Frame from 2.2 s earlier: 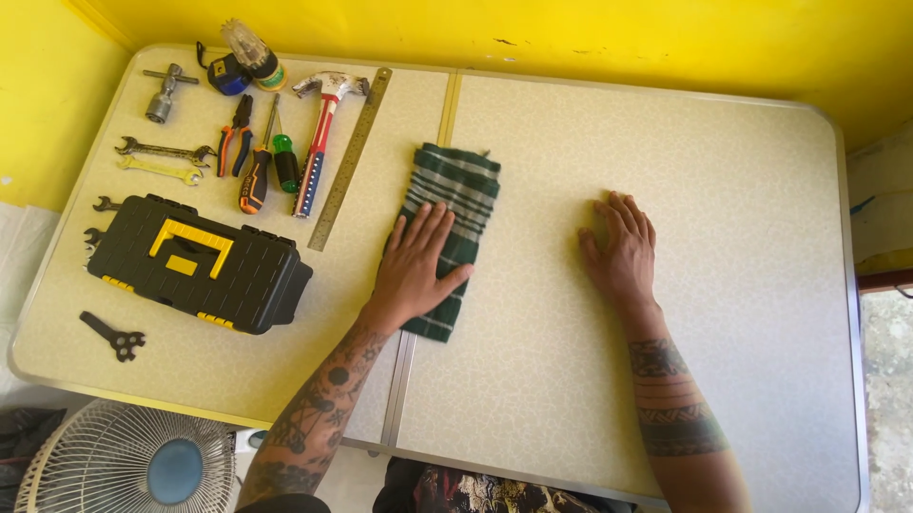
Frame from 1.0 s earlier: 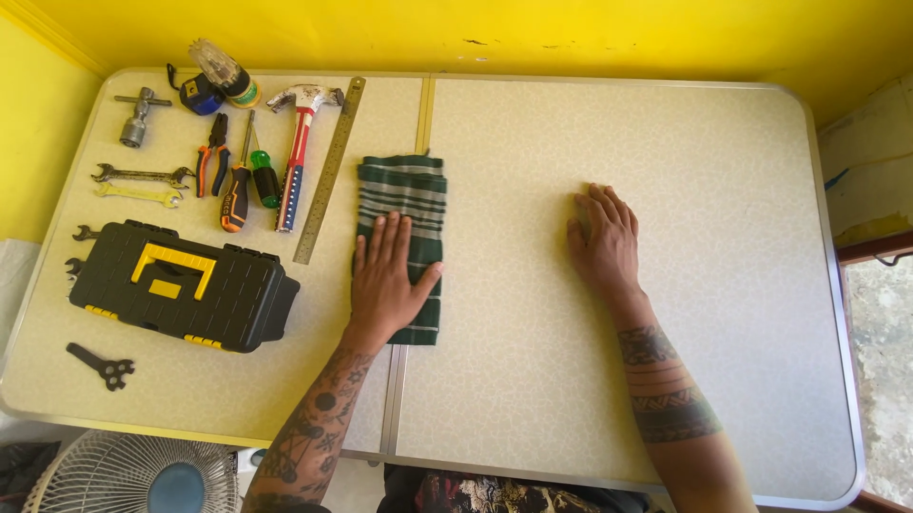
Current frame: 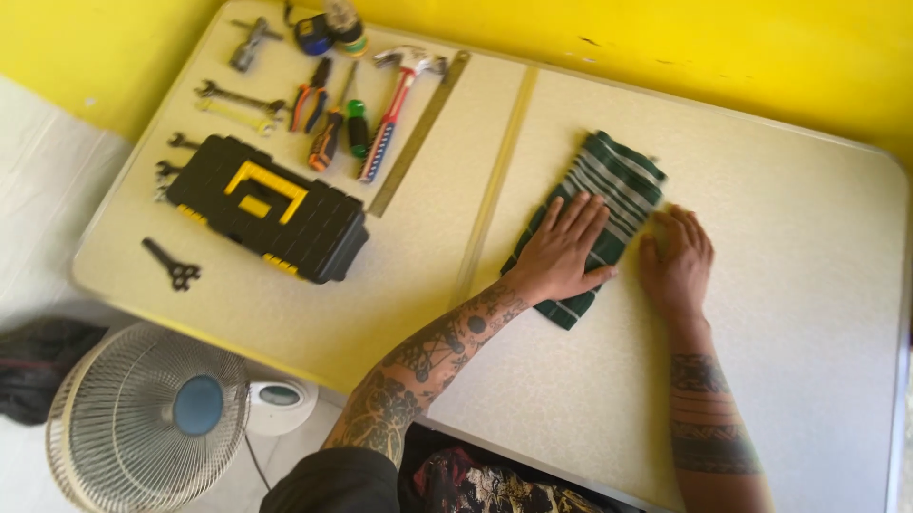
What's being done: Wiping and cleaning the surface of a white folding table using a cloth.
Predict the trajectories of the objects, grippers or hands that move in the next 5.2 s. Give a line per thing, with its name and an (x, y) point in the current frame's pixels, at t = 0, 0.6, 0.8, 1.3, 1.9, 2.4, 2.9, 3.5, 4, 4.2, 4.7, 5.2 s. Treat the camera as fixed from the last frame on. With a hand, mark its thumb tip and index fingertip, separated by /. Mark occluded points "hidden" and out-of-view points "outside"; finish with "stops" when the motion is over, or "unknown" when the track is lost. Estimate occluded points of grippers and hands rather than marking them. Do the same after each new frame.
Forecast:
green plaid cloth: (585, 228) (437, 260) (423, 249) (477, 199) (548, 154) (563, 211) (503, 191) (546, 232) (453, 232) (456, 231) (527, 141) (603, 169)
left hand: (613, 266)/(596, 202) (467, 288)/(442, 232) (457, 277)/(430, 221) (509, 229)/(489, 173) (592, 173)/(561, 127) (586, 247)/(581, 188) (547, 205)/(509, 162) (566, 273)/(562, 215) (482, 260)/(460, 208) (492, 257)/(466, 207) (571, 158)/(537, 116) (633, 201)/(623, 149)
right hand: (648, 237)/(659, 214) (565, 201)/(583, 170) (583, 219)/(601, 183) (620, 238)/(648, 204) (627, 243)/(657, 211) (626, 240)/(651, 209) (627, 240)/(651, 210) (633, 241)/(652, 213) (632, 236)/(650, 208) (631, 237)/(650, 209) (629, 244)/(650, 217) (647, 235)/(683, 219)

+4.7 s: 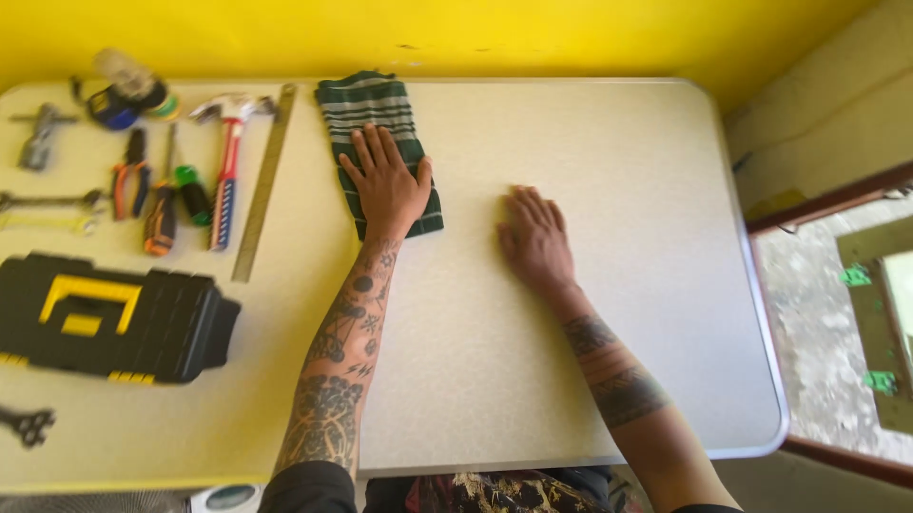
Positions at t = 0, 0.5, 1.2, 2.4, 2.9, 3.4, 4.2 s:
green plaid cloth: (378, 155) (458, 161) (322, 212) (372, 198) (450, 200) (411, 243) (459, 212)
left hand: (426, 159)/(379, 128) (495, 182)/(469, 136) (365, 224)/(322, 183) (403, 215)/(376, 170) (488, 211)/(455, 172) (439, 269)/(416, 221) (494, 236)/(471, 189)
right hand: (503, 225)/(513, 193) (516, 211)/(541, 185) (516, 213)/(541, 184) (533, 214)/(545, 185) (531, 215)/(542, 188) (526, 217)/(537, 190) (532, 220)/(544, 193)

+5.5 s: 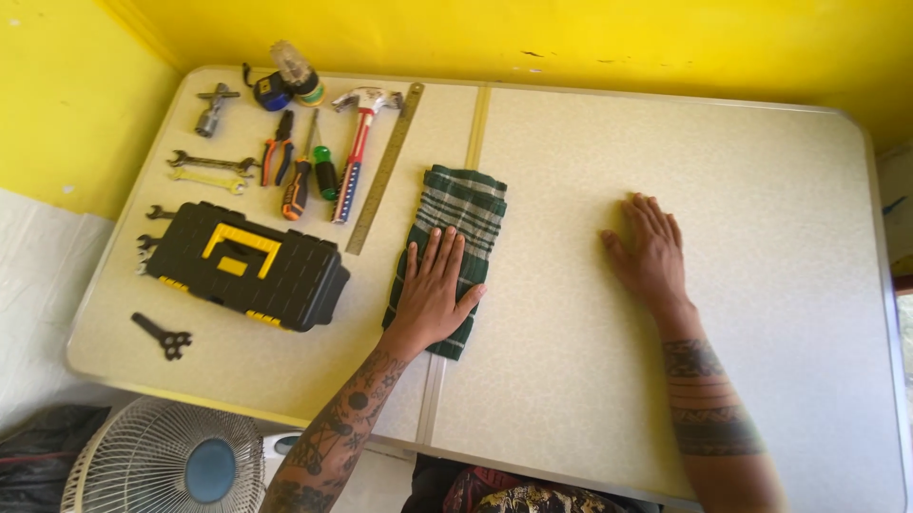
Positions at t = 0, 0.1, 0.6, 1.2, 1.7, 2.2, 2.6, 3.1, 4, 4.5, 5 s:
green plaid cloth: (448, 261) (463, 242) (528, 181) (470, 239) (440, 201) (540, 208) (538, 239) (456, 228) (385, 308) (466, 232) (484, 162)
left hand: (483, 287)/(456, 236) (499, 269)/(473, 219) (571, 199)/(537, 157) (496, 272)/(479, 218) (481, 214)/(444, 177) (583, 237)/(552, 186) (565, 280)/(550, 224) (483, 257)/(461, 207) (419, 338)/(392, 285) (496, 262)/(475, 208) (528, 171)/(484, 140)
right hand: (606, 233)/(630, 200) (607, 234)/(630, 202) (610, 235)/(631, 205) (609, 235)/(628, 205) (611, 236)/(632, 207) (610, 235)/(629, 204) (609, 232)/(626, 202) (610, 233)/(627, 204) (574, 189)/(593, 162) (598, 216)/(624, 184) (594, 220)/(621, 188)

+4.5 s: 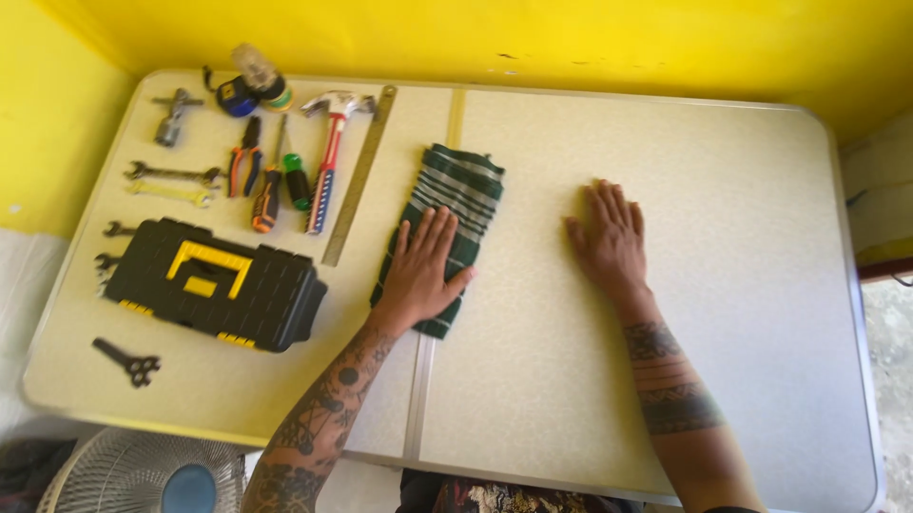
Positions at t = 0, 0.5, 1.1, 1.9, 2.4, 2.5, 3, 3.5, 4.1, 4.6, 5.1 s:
green plaid cloth: (441, 239) (455, 168) (475, 239) (442, 204) (537, 242) (532, 244) (451, 260) (395, 257) (459, 158) (506, 244) (422, 294)
left hand: (473, 268)/(449, 215) (500, 175)/(454, 145) (506, 274)/(483, 221) (488, 211)/(440, 180) (574, 278)/(552, 222) (565, 284)/(547, 226) (480, 296)/(462, 239) (424, 277)/(409, 236) (492, 159)/(461, 130) (529, 269)/(520, 224) (458, 304)/(426, 261)
right hand: (571, 218)/(594, 185) (568, 222)/(592, 190) (570, 222)/(591, 191) (577, 222)/(599, 190) (603, 215)/(605, 193) (601, 216)/(604, 192) (594, 222)/(594, 197) (588, 215)/(595, 189) (596, 220)/(602, 196) (595, 217)/(602, 194) (566, 230)/(592, 191)

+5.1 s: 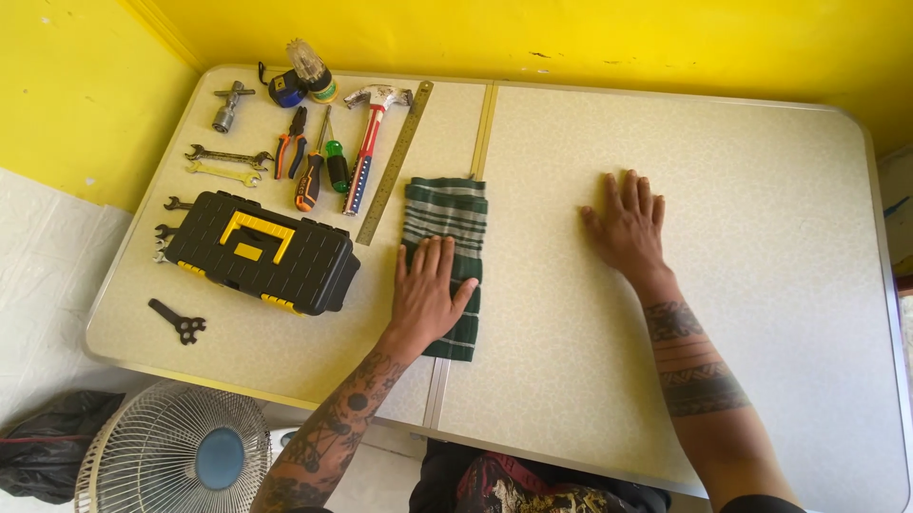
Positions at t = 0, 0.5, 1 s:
green plaid cloth: (439, 268) (449, 196) (496, 199)
left hand: (474, 279)/(445, 237) (481, 205)/(454, 163) (529, 209)/(504, 168)

